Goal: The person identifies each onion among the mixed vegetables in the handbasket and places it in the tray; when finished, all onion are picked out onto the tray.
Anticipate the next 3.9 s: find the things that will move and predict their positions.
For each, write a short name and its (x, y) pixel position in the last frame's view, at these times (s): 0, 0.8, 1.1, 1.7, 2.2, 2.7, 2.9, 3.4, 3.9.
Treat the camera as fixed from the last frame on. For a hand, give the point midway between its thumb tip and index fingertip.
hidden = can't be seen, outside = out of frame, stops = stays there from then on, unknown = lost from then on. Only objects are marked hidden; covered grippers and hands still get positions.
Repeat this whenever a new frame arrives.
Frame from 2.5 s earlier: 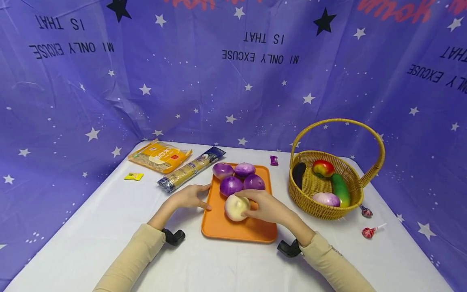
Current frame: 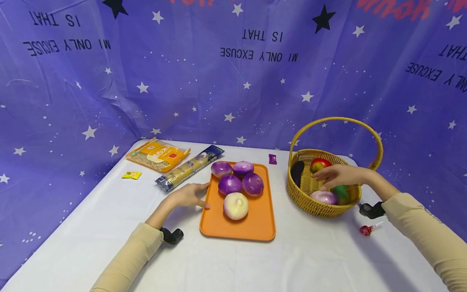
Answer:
pale purple onion: (324, 198) (324, 198) (324, 197) (318, 179) (303, 174) (282, 185) (274, 191) (263, 203) (263, 206)
right hand: (316, 182) (316, 195) (317, 194) (314, 175) (301, 173) (279, 184) (271, 190) (259, 203) (257, 204)

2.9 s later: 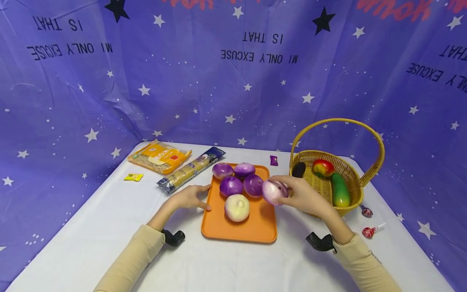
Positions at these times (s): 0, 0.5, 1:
pale purple onion: (275, 192) (264, 205) (264, 208)
right hand: (272, 191) (260, 205) (258, 205)

